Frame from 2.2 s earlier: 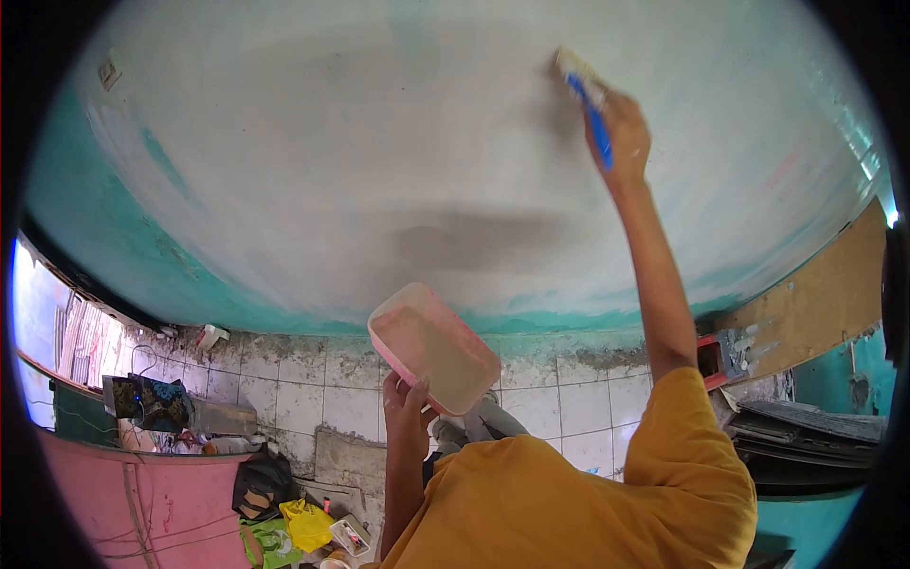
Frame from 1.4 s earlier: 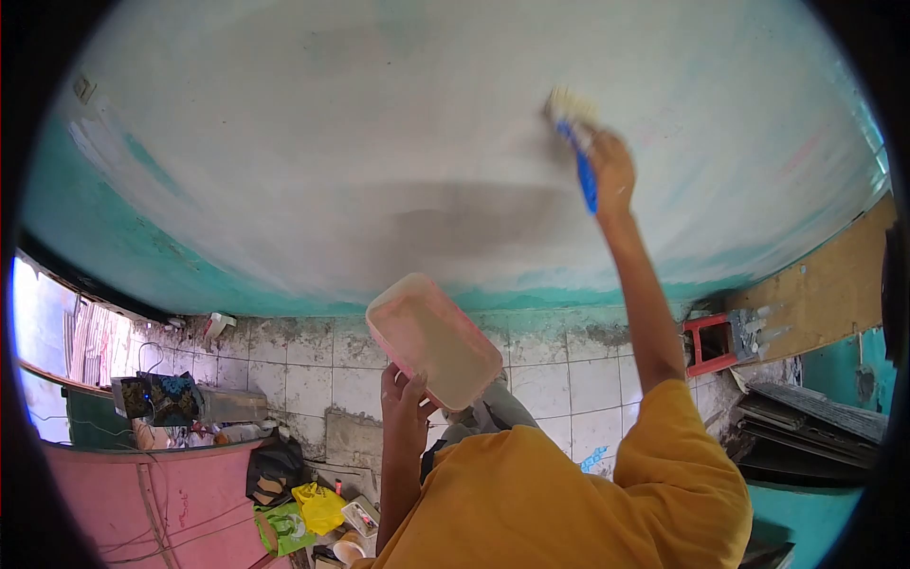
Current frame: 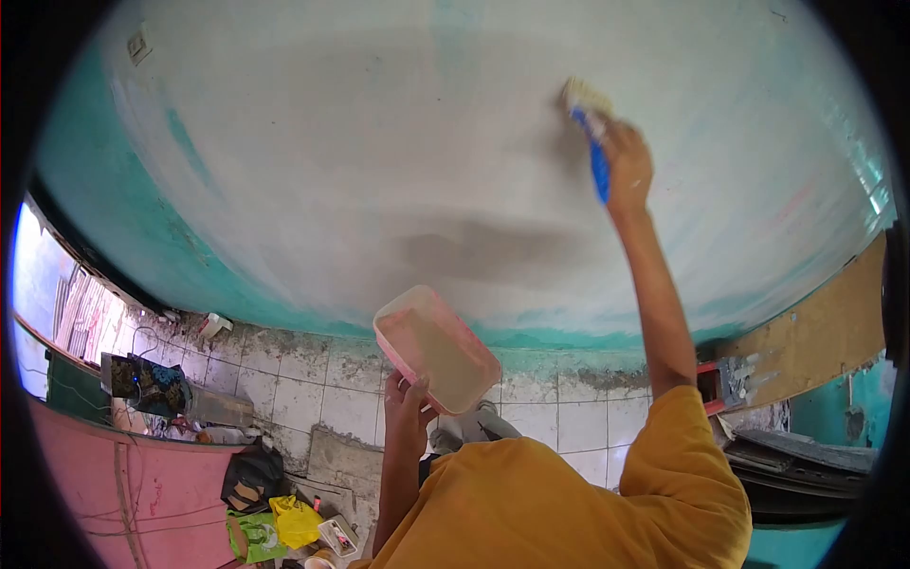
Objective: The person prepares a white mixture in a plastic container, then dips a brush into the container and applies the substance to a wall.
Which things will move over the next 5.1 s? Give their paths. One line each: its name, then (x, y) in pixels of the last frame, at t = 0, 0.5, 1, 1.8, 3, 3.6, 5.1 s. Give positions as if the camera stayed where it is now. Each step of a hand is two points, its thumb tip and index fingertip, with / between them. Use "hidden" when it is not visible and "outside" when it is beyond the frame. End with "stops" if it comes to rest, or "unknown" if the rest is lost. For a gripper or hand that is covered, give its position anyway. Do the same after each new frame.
blue-handled paintbrush: (590, 131) (565, 105) (507, 224) (507, 243) (509, 286) (484, 296) (480, 242)
pink plastic container: (437, 350) (434, 352) (426, 355) (419, 345) (424, 295) (367, 286) (305, 282)
left hand: (422, 379)/(412, 368) (421, 381)/(410, 369) (412, 385)/(402, 372) (407, 376)/(394, 362) (428, 323)/(405, 315) (349, 307)/(346, 295) (277, 289)/(287, 283)
right hand: (602, 143)/(594, 120) (575, 118)/(579, 104) (520, 232)/(505, 215) (506, 248)/(508, 237) (492, 287)/(494, 277) (489, 286)/(498, 289) (486, 267)/(483, 261)

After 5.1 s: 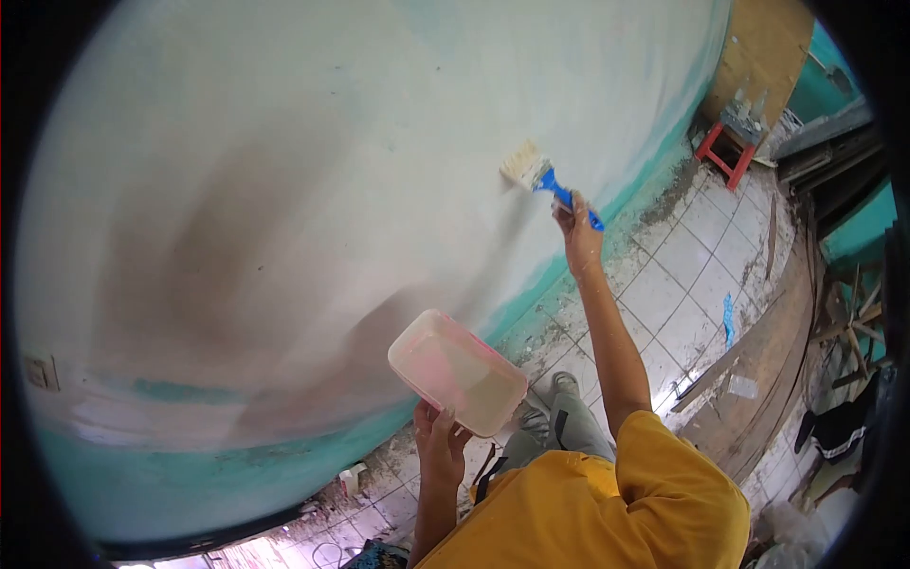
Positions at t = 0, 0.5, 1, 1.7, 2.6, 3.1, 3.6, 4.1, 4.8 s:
blue-handled paintbrush: (549, 182) (555, 203) (550, 216) (547, 142) (529, 192) (520, 208) (528, 254) (511, 173) (499, 236)
pink plastic container: (456, 373) (462, 378) (469, 381) (467, 386) (473, 390) (469, 393) (465, 400) (469, 399) (456, 410)
left hand: (446, 409)/(436, 392) (456, 416)/(444, 398) (463, 416)/(454, 401) (461, 421)/(452, 403) (466, 425)/(458, 408) (462, 429)/(455, 411) (458, 436)/(451, 417) (463, 434)/(456, 415) (453, 447)/(444, 428)
right hand: (578, 197)/(565, 196) (573, 198)/(566, 207) (576, 223)/(564, 219) (591, 158)/(574, 154) (565, 206)/(551, 202) (544, 208)/(534, 210) (550, 260)/(541, 257) (558, 183)/(538, 180) (525, 233)/(513, 234)

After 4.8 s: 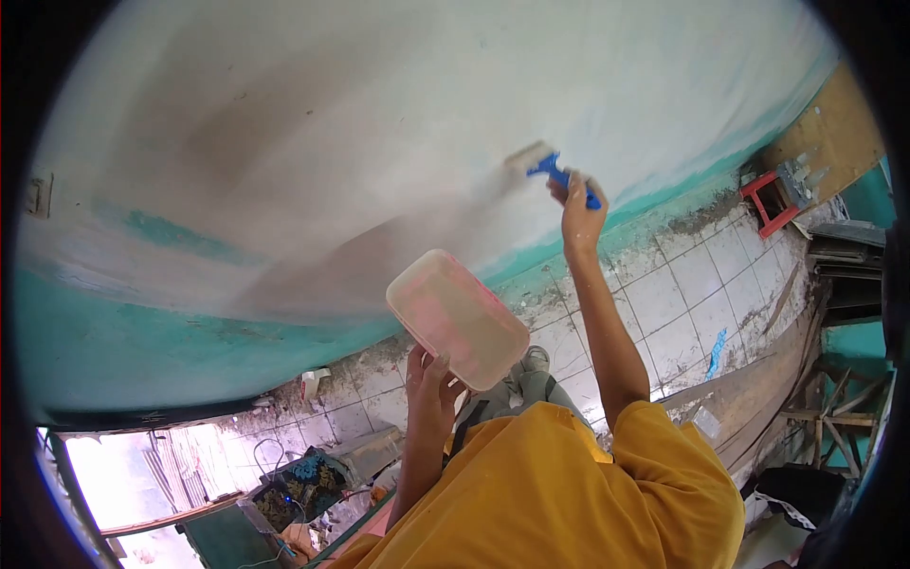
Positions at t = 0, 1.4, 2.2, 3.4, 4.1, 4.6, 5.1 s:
blue-handled paintbrush: (550, 168) (498, 280) (435, 351) (525, 262) (498, 188) hidden hidden
pink plastic container: (456, 320) (399, 320) (381, 328) (432, 294) (429, 302) (358, 328) (308, 348)
left hand: (443, 357)/(437, 337) (383, 357)/(379, 335) (387, 373)/(367, 338) (416, 340)/(409, 314) (427, 351)/(416, 329) (352, 381)/(358, 349) (305, 394)/(315, 366)
right hand: (576, 173)/(563, 172) (552, 272)/(549, 285) (443, 331)/(459, 347) (567, 262)/(550, 257) (495, 182)/(487, 156) unknown

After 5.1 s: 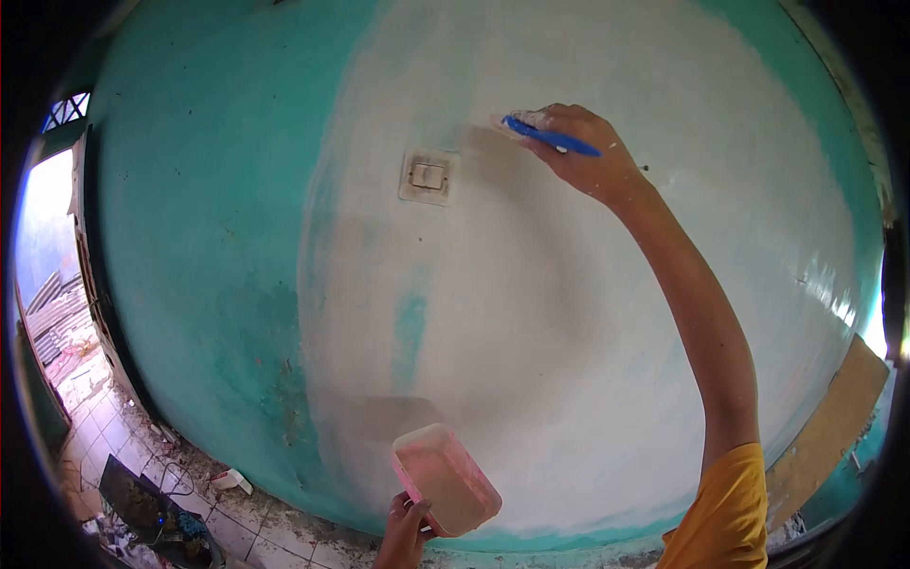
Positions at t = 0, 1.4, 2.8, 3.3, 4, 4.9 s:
blue-handled paintbrush: (533, 132) (490, 263) (533, 297) (615, 88) (593, 61) (476, 254)
pink plastic container: (445, 479) (409, 481) (430, 503) (441, 511) (419, 498) (377, 471)
left hand: (423, 501)/(420, 492) (384, 495)/(385, 489) (414, 528)/(409, 518) (425, 532)/(420, 521) (399, 517)/(396, 506) (352, 482)/(355, 481)
right hand: (529, 137)/(524, 119) (502, 269)/(496, 258) (548, 301)/(535, 287) (606, 92)/(625, 91) (583, 65)/(603, 71) (499, 256)/(462, 240)

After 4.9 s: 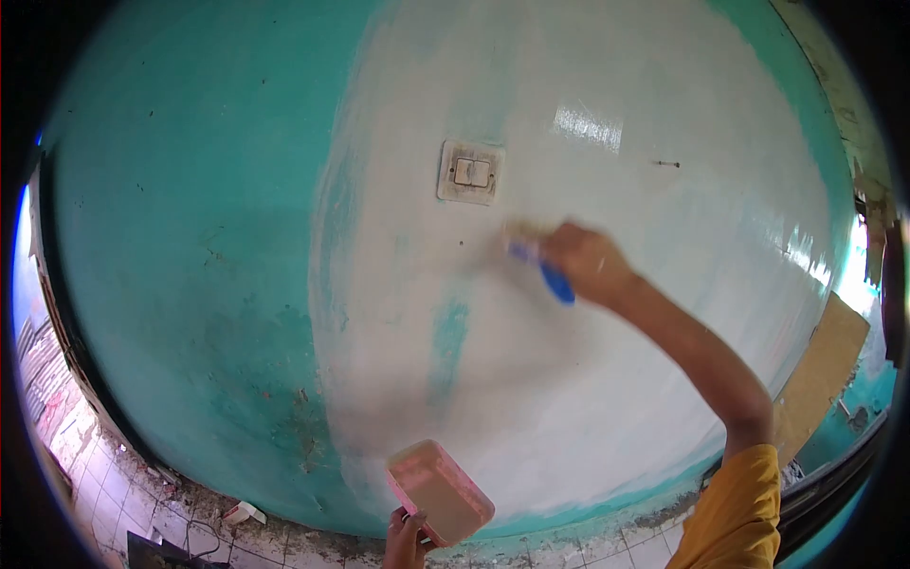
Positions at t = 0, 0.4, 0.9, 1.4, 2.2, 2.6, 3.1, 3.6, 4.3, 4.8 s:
blue-handled paintbrush: (536, 257) (567, 52) (532, 213) (527, 224) (511, 312) (548, 205) (466, 354) (443, 416) (434, 421) (442, 384)
pink plastic container: (439, 494) (423, 492) (418, 500) (417, 506) (413, 511) (410, 504) (400, 502) (394, 502) (386, 502) (385, 508)
left hand: (419, 512)/(415, 508) (404, 512)/(402, 509) (398, 516)/(397, 515) (395, 524)/(395, 522) (390, 529)/(393, 521) (388, 522)/(387, 515) (377, 521)/(377, 513) (374, 520)/(374, 512) (367, 521)/(369, 513) (365, 525)/(366, 518)
right hand: (558, 258)/(521, 244) (557, 57)/(575, 50) (527, 222)/(531, 207) (536, 234)/(510, 210) (526, 316)/(498, 296) (540, 217)/(541, 204) (484, 358)/(465, 345) (456, 416)/(442, 401) (445, 426)/(431, 415) (459, 391)/(437, 372)

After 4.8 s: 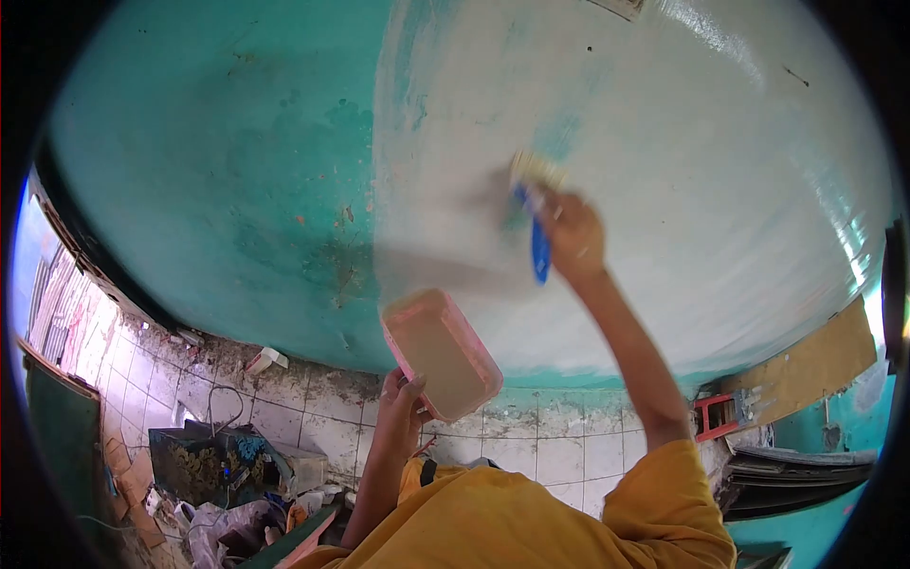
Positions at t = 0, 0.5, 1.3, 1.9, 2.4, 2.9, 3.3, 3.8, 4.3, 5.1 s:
blue-handled paintbrush: (533, 208) (583, 133) (550, 189) (555, 196) (509, 311) (611, 387) (630, 402) (679, 412) (687, 407) (705, 314)
pink plastic container: (441, 356) (432, 356) (425, 357) (422, 356) (442, 351) (534, 353) (600, 369) (628, 373) (630, 380) (616, 369)
left hand: (418, 379)/(415, 367) (411, 381)/(409, 369) (403, 382)/(402, 370) (400, 382)/(399, 369) (421, 378)/(414, 362) (525, 376)/(506, 356) (591, 393)/(574, 368) (623, 392)/(605, 374) (624, 395)/(606, 381) (609, 382)/(589, 368)
right hand: (551, 219)/(531, 192) (584, 135)/(585, 115) (553, 193)/(552, 169) (559, 200)/(555, 173) (503, 316)/(502, 296) (602, 388)/(606, 372) (626, 401)/(631, 401) (679, 405)/(681, 401) (688, 399)/(684, 398) (716, 314)/(711, 314)

